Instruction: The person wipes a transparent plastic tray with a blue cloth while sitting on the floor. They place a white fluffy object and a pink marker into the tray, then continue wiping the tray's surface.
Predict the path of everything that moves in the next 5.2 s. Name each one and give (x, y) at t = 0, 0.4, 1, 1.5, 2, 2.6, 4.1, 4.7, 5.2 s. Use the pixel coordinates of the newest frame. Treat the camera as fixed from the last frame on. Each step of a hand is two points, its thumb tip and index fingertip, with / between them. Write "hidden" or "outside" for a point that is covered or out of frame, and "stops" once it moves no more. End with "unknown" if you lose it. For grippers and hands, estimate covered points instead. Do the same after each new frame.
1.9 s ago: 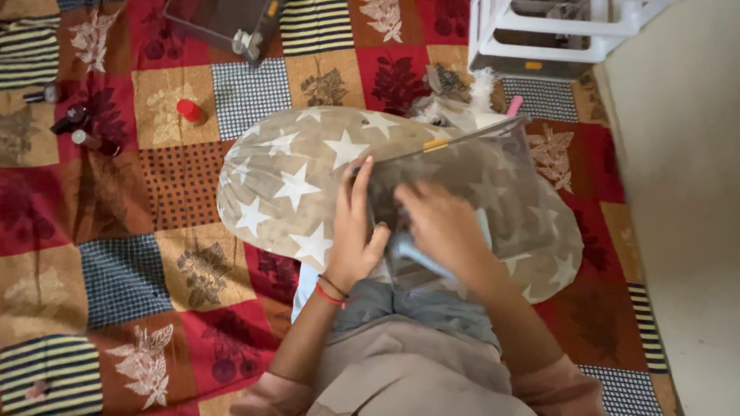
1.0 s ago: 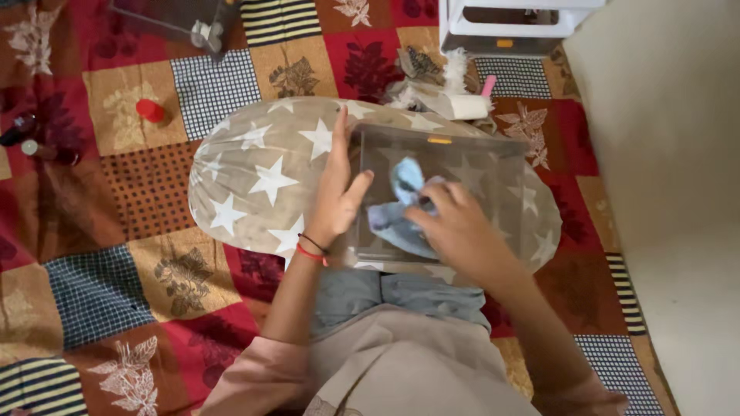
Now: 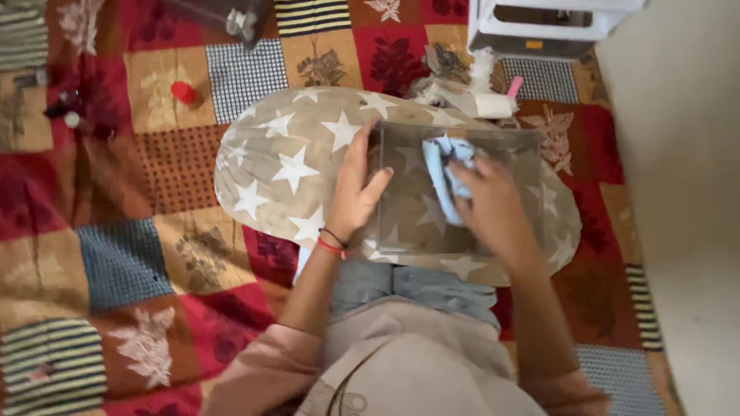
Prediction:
transparent grey plastic tray: (457, 191) (462, 194) (458, 199) (464, 203) (466, 201) (457, 207) (512, 189) (513, 190) (530, 214)
light blue cloth: (447, 173) (421, 180) (405, 194) (399, 205) (428, 212) (473, 225) (467, 183) (515, 165) (620, 161)
left hand: (387, 173)/(371, 124) (388, 171)/(373, 125) (387, 172)/(372, 126) (396, 172)/(380, 126) (395, 171)/(380, 129) (388, 168)/(374, 125) (389, 157)/(398, 186) (406, 166)/(416, 192) (400, 166)/(403, 200)
right hand: (453, 196)/(447, 163) (427, 206)/(419, 175) (412, 220)/(401, 191) (405, 235)/(397, 216) (443, 242)/(425, 224) (467, 253)/(478, 242) (488, 199)/(481, 178) (510, 204)/(515, 163) (587, 156)/(605, 128)

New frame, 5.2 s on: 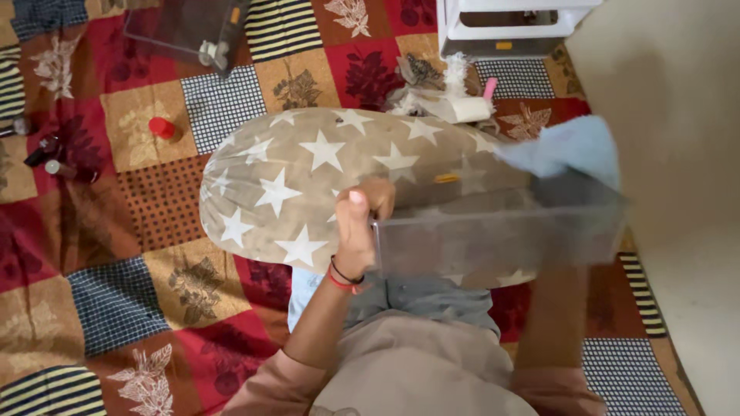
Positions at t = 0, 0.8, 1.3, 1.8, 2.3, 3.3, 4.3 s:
transparent grey plastic tray: (491, 220) (489, 175) (490, 179) (466, 218) (430, 190) (453, 189) (436, 170)
light blue cloth: (569, 156) (452, 212) (450, 209) (588, 174) (347, 364) (400, 240) (449, 307)
left hand: (356, 191)/(369, 221) (421, 215)/(422, 227) (408, 209)/(416, 228) (361, 230)/(351, 226) (315, 234)/(343, 234) (341, 223)/(366, 224) (304, 200)/(349, 212)
right hand: (537, 154)/(550, 126) (444, 247)/(446, 204) (456, 233)/(445, 202) (559, 150)/(568, 115) (415, 269)/(418, 234) (413, 259)/(425, 213) (409, 295)/(414, 268)

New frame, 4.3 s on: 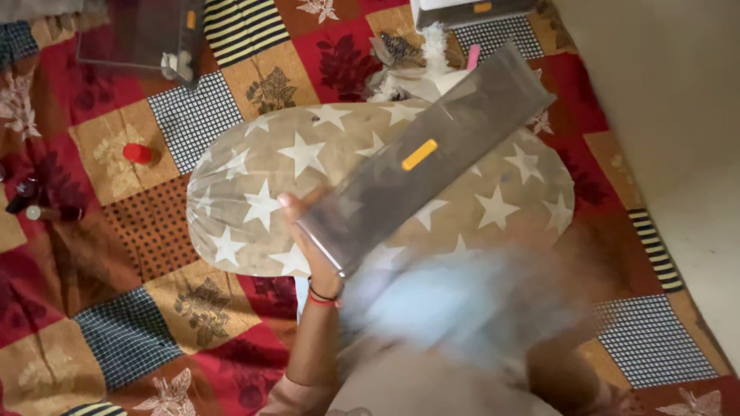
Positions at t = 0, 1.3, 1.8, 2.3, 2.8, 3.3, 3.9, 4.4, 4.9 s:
transparent grey plastic tray: (422, 159) (449, 222) (428, 166) (424, 170) (413, 184) (419, 185) (427, 203) (431, 201) (425, 216)
light blue cloth: (445, 303) (564, 112) (624, 145) (353, 182) (414, 121) (371, 238) (404, 168) (419, 163) (453, 213)
left hand: (289, 205)/(338, 211) (286, 228)/(330, 240) (403, 240)/(388, 222) (361, 222)/(318, 160) (359, 215)/(328, 158) (334, 208)/(319, 163) (344, 213)/(331, 166) stops
right hand: (404, 293)/(405, 267) (507, 114)/(533, 95) (534, 102)/(552, 82) (383, 234)/(365, 215) (418, 149)/(414, 137) (399, 270)/(392, 254) (415, 193)/(398, 166) (437, 177)/(434, 166) (466, 250)/(492, 241)

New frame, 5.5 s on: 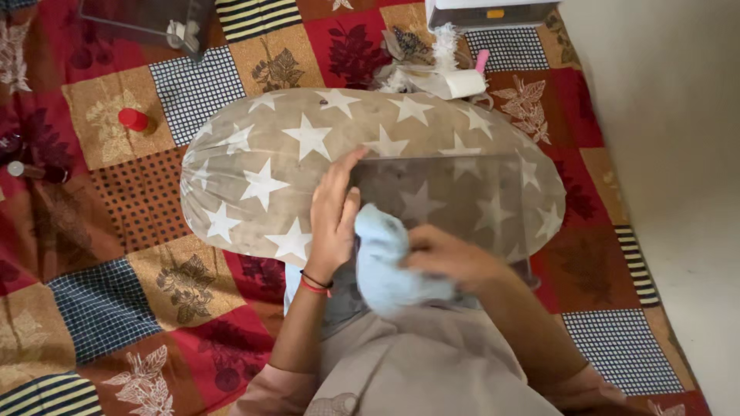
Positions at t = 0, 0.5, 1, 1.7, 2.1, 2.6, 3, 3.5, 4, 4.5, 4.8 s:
transparent grey plastic tray: (439, 225) (449, 217) (439, 215) (421, 192) (418, 176) (415, 193) (407, 207) (403, 220) (439, 214) stops
light blue cloth: (391, 263) (378, 183) (519, 166) (539, 117) stops
white fluffy accessory with red heart: (441, 53) (441, 53) (441, 53) (441, 53) (430, 52) (478, 43) (590, 29) (627, 135) (508, 249) (532, 234) (616, 213)
beige ribbon bow with dark trim: (407, 47) (407, 47) (407, 47) (407, 47) (402, 41) outside outside outside (416, 222) (414, 196) (433, 252)
folded white paper strip: (462, 83) (462, 83) (462, 83) (462, 83) (465, 89) (501, 91) (547, 102) (557, 169) (573, 269) (561, 286) (601, 278)
left hand: (353, 192)/(359, 153) (360, 197)/(363, 156) (371, 207)/(351, 149) (346, 158)/(350, 129) (347, 152)/(350, 122) (339, 157)/(343, 129) (323, 179)/(324, 151) (320, 194)/(319, 163) (356, 179)/(342, 137) (380, 201)/(373, 192) (381, 255)/(394, 230)
right hand: (398, 269)/(388, 267) (369, 232)/(363, 207) (598, 143)/(562, 126) (437, 69)/(441, 41) (411, 80)/(397, 42) (508, 27)/outside outside outside (489, 193)/(461, 170) (515, 193)/(488, 159) (613, 178)/(616, 120)

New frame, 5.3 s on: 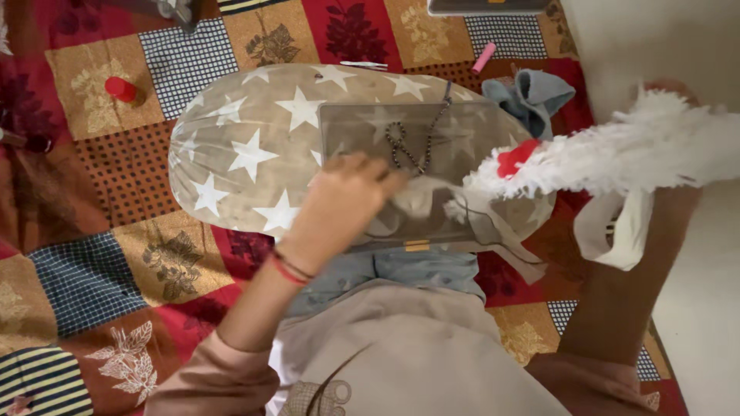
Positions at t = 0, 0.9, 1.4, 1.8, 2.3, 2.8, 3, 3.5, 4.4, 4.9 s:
white fluffy accessory with red heart: (619, 156) (622, 178) (630, 182) (632, 192) (633, 185) (635, 195) (625, 189) (617, 190) (614, 184) (606, 185)
beige ribbon bow with dark trim: (428, 202) (385, 177) (391, 204) (391, 204) (391, 204) (391, 204) (391, 204) (391, 204) (391, 204) (395, 197)
dark beaded necklace: (412, 144) (412, 144) (433, 134) (413, 161) (472, 100) (405, 39) (368, 102) (342, 147) (339, 147) (336, 148)
folded white paper strip: (613, 229) (640, 246) (631, 251) (632, 261) (627, 256) (628, 262) (619, 259) (612, 259) (610, 258) (585, 257)
left hand: (386, 194)/(406, 175) (390, 233)/(384, 228) (390, 163)/(399, 154) (398, 183)/(397, 162) (466, 89)/(502, 79) outside (389, 134)/(403, 131) (316, 113)/(329, 97) (370, 159)/(371, 152) (373, 216)/(379, 215)
right hand: (656, 130)/(681, 76) (672, 208)/(709, 145) (671, 211)/(711, 147) (671, 208)/(713, 145) (672, 204)/(719, 138) (659, 199)/(709, 133) (649, 197)/(697, 133) (633, 199)/(683, 138) (618, 201)/(672, 142) (608, 190)/(662, 131)

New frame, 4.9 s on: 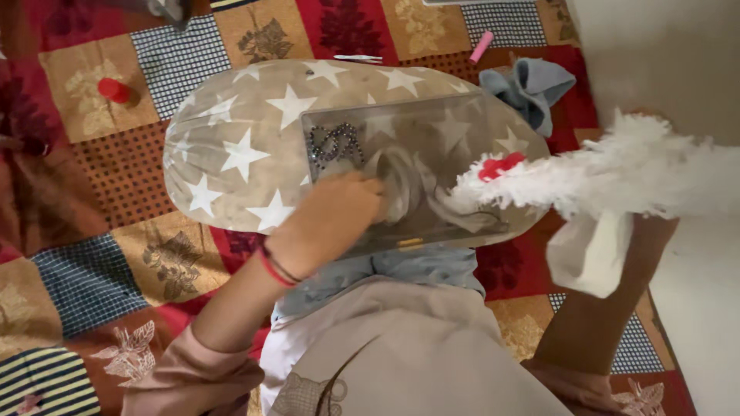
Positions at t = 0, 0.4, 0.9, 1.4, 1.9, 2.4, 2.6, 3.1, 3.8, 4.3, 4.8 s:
white fluffy accessory with red heart: (613, 176) (523, 162) (392, 172) (393, 191) (416, 158) (412, 185) stops
beige ribbon bow with dark trim: (391, 191) (452, 183) stops
folded white paper strip: (590, 252) (496, 239) (566, 180) (463, 157) (374, 175) (360, 191) (358, 197) (360, 196) (365, 203) stops
pink marker: (481, 46) (481, 46) (481, 46) (481, 46) (481, 46) (481, 46) (488, 38) (552, 10) (359, 147) stops
silver tweezers: (358, 58) (358, 58) (358, 58) (358, 58) (358, 58) (358, 58) (358, 58) (358, 58) (358, 58) (376, 23) (495, 167)
left hand: (370, 211)/(376, 209) (456, 202)/(455, 144) (350, 207)/(379, 191) (343, 233)/(382, 216) (390, 231)/(411, 175) (373, 234)/(398, 175) (374, 232)/(388, 176) (381, 216)/(384, 169) (339, 56)/(343, 53) (360, 33)/(361, 30) (487, 178)/(457, 157)
right hand: (615, 181)/(677, 115) (509, 142)/(534, 72) (590, 153)/(618, 109) (498, 193)/(513, 194) (398, 252)/(378, 214) (513, 74)/(512, 63) (494, 61)/(475, 27) (551, 70)/(557, 56) (426, 203)/(438, 190) (576, 97)/(547, 114) (537, 161)/(524, 159)

